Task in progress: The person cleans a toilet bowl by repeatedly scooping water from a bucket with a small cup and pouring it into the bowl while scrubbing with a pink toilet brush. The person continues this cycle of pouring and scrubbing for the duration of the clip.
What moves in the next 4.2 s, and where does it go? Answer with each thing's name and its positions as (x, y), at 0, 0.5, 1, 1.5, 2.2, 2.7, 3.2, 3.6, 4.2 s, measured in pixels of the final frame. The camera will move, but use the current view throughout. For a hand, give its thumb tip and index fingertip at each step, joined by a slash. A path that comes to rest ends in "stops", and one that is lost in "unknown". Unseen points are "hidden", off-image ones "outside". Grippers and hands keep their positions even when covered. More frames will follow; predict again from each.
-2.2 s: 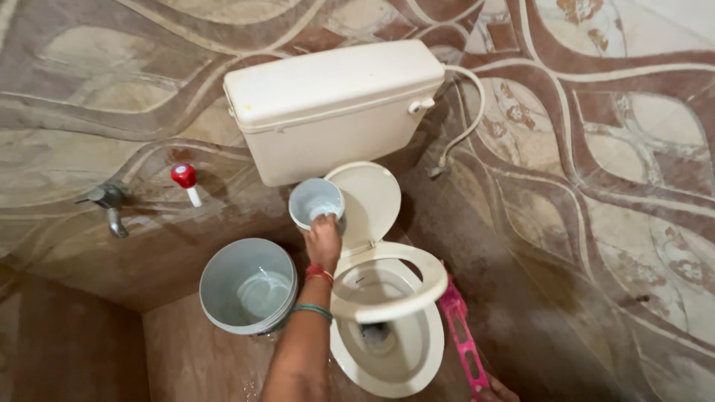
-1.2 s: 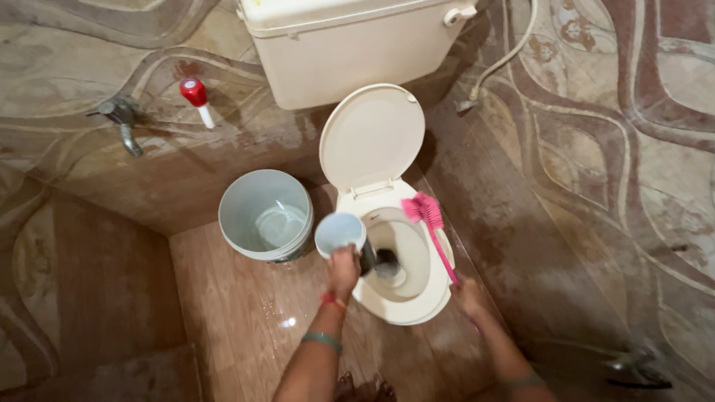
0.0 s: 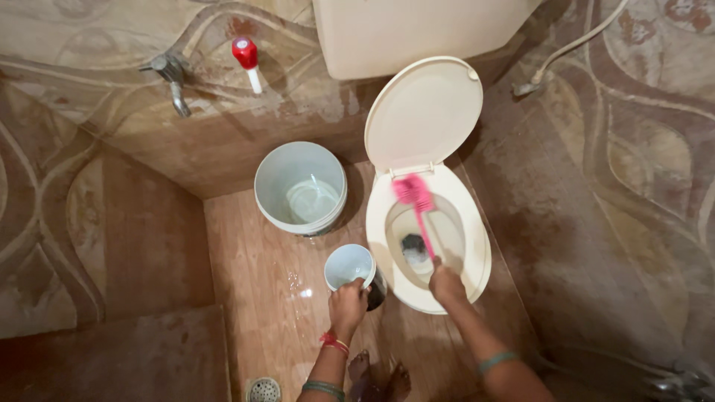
small dark cup with white inside: (354, 274) (354, 292) (373, 291) (351, 254) (399, 226) (401, 298) (434, 292) (349, 300) (347, 304)
pink toilet brush: (423, 226) (402, 241) (406, 267) (453, 228) (456, 219) (499, 268) (502, 321) (449, 311) (442, 287)
left hand: (368, 288)/(364, 281) (368, 303)/(365, 296) (393, 266)/(382, 259) (363, 265)/(356, 258) (406, 250)/(398, 242) (424, 275)/(412, 265) (440, 310)/(440, 293) (361, 307)/(353, 300) (365, 316)/(356, 310)
right hand: (438, 269)/(438, 258) (427, 285)/(428, 275) (435, 309)/(433, 299) (455, 262)/(453, 252) (474, 267)/(470, 254) (514, 321)/(518, 322) (550, 381)/(552, 383) (506, 355)/(502, 352) (478, 325)/(472, 308)

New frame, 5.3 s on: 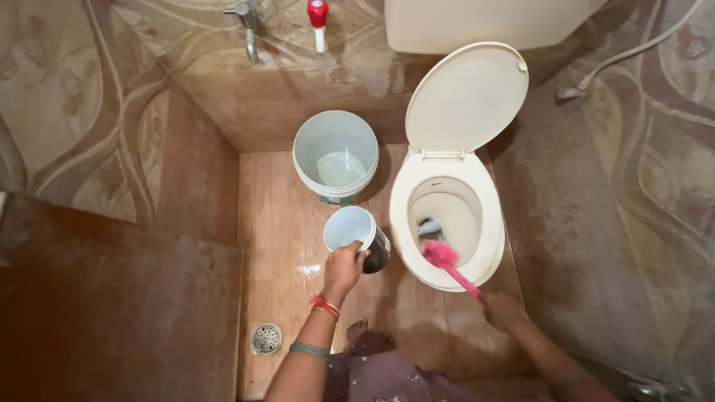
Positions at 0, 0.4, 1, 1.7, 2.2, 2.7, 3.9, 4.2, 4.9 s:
small dark cup with white inside: (356, 238) (373, 237) (395, 229) (409, 238) (400, 233) (401, 227) (397, 225) (389, 228) (408, 235)
pink toilet brush: (457, 274) (442, 231) (467, 232) (471, 264) (460, 229) (469, 262) (482, 246) (492, 239) (445, 249)
left hand: (366, 251)/(362, 245) (385, 249)/(381, 244) (409, 245)/(402, 242) (424, 251)/(415, 249) (415, 248)/(408, 245) (416, 244)/(409, 242) (407, 244)/(404, 240) (400, 246)/(397, 241) (414, 256)/(415, 254)
right hand: (485, 306)/(477, 296) (447, 258)/(442, 245) (462, 250)/(458, 247) (506, 281)/(484, 268) (458, 254)/(457, 246) (500, 277)/(496, 274) (502, 271)/(500, 264) (506, 264)/(511, 257) (457, 272)/(453, 272)

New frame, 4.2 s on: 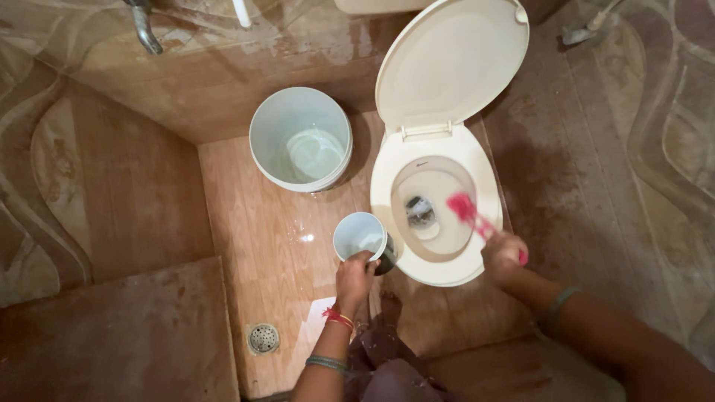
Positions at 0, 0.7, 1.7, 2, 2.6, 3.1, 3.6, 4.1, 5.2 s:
small dark cup with white inside: (363, 241) (389, 232) (393, 232) (379, 235) (385, 234) (389, 234) (380, 224) (390, 221) (380, 273)
pink toilet brush: (483, 226) (432, 240) (451, 250) (427, 235) (439, 216) (476, 211) (462, 196) (509, 235) (504, 302)
left hand: (377, 262)/(374, 255) (399, 257)/(400, 253) (412, 254)/(400, 255) (397, 254)/(395, 249) (399, 255)/(394, 248) (402, 255)/(398, 248) (391, 247)/(387, 239) (402, 245)/(399, 238) (398, 294)/(394, 288)
right hand: (500, 253)/(505, 244) (448, 266)/(444, 265) (472, 276)/(474, 279) (442, 262)/(438, 260) (436, 240)/(430, 238) (469, 246)/(465, 240) (461, 229)/(461, 227) (518, 288)/(522, 289) (544, 359)/(542, 340)

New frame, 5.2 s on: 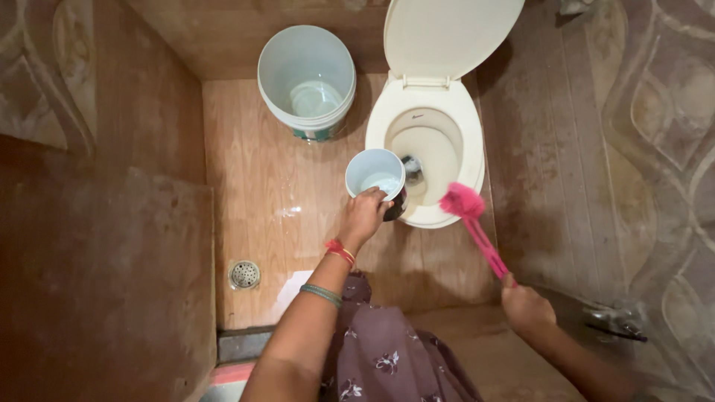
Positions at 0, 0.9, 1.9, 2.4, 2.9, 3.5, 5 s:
small dark cup with white inside: (377, 181) (369, 198) (344, 195) (350, 173) (360, 149) (356, 167) (498, 180)
pink toilet brush: (483, 240) (432, 223) (407, 158) (434, 125) (431, 124) (439, 171) (509, 234)
left hand: (391, 201)/(387, 198) (384, 219)/(377, 216) (357, 216)/(351, 210) (361, 197)/(357, 189) (372, 170)/(368, 164) (384, 134)/(368, 130) (459, 143)/(464, 154)
right hand: (512, 290)/(513, 275) (474, 278)/(472, 271) (422, 198)/(422, 198) (438, 167)/(437, 161) (443, 171)/(444, 168) (448, 226)/(453, 205) (506, 267)/(511, 250)

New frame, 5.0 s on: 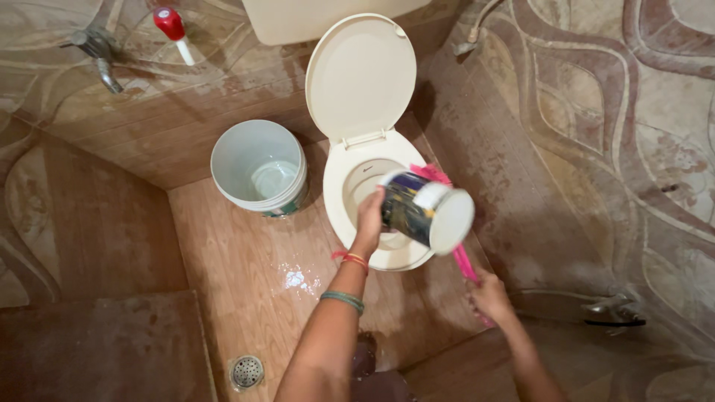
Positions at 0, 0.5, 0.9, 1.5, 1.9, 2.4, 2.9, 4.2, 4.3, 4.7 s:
small dark cup with white inside: (425, 210) (309, 231) (298, 228) (310, 229) (292, 245) (223, 254) (250, 195) (259, 211) (258, 215) (266, 190)
pink toilet brush: (460, 251) (397, 228) (370, 228) (373, 234) (376, 227) (309, 200) (321, 168) (317, 166) stops
large pale plastic bucket: (259, 168) (259, 168) (259, 168) (259, 168) (259, 168) (259, 168) (259, 168) (259, 180) (256, 182) (257, 168)
left hand: (379, 189)/(390, 196) (320, 242)/(311, 237) (308, 239)/(301, 234) (321, 242)/(317, 237) (304, 253)/(298, 250) (238, 264)/(235, 263) (265, 217)/(268, 201) (263, 224)/(266, 219) (269, 230)/(274, 223) (276, 200)/(274, 197)
right hand: (468, 283)/(468, 266) (415, 257)/(412, 252) (387, 242)/(385, 246) (389, 254)/(381, 249) (399, 254)/(395, 239) (332, 245)/(334, 226) (312, 209)/(322, 200) (306, 216)/(315, 203) (305, 217)/(315, 203) (302, 209)/(314, 197)

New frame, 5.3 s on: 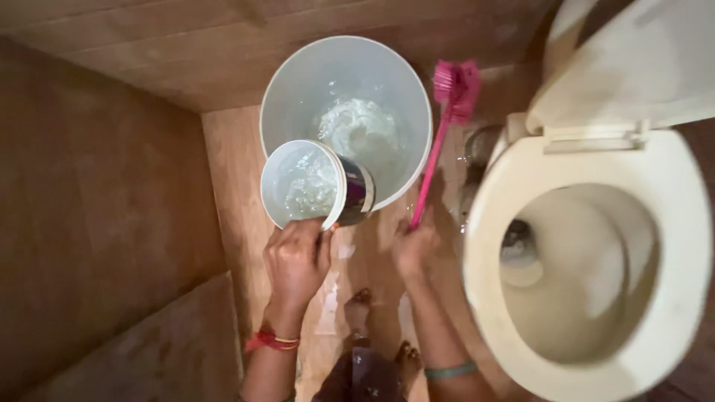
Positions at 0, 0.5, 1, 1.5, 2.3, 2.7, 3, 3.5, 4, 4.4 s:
small dark cup with white inside: (315, 188) (298, 314) (404, 397) (433, 367) (527, 276) outside outside (475, 345) (488, 399) outside
pink toilet brush: (438, 145) (471, 274) (602, 389) (632, 347) (663, 299) (684, 302) (713, 323) outside (622, 219) (586, 232)
left hand: (330, 227)/(324, 226) (313, 347)/(307, 335) outside (460, 388)/(452, 362) (541, 312)/(526, 282) outside outside (494, 381)/(478, 363) outside outside
right hand: (406, 216)/(429, 199) (494, 376)/(493, 343) outside outside/(628, 398) outside/(643, 367) outside/(664, 362) outside/(692, 380) (713, 368)/(698, 336) (657, 309)/(644, 280) (628, 312)/(615, 295)

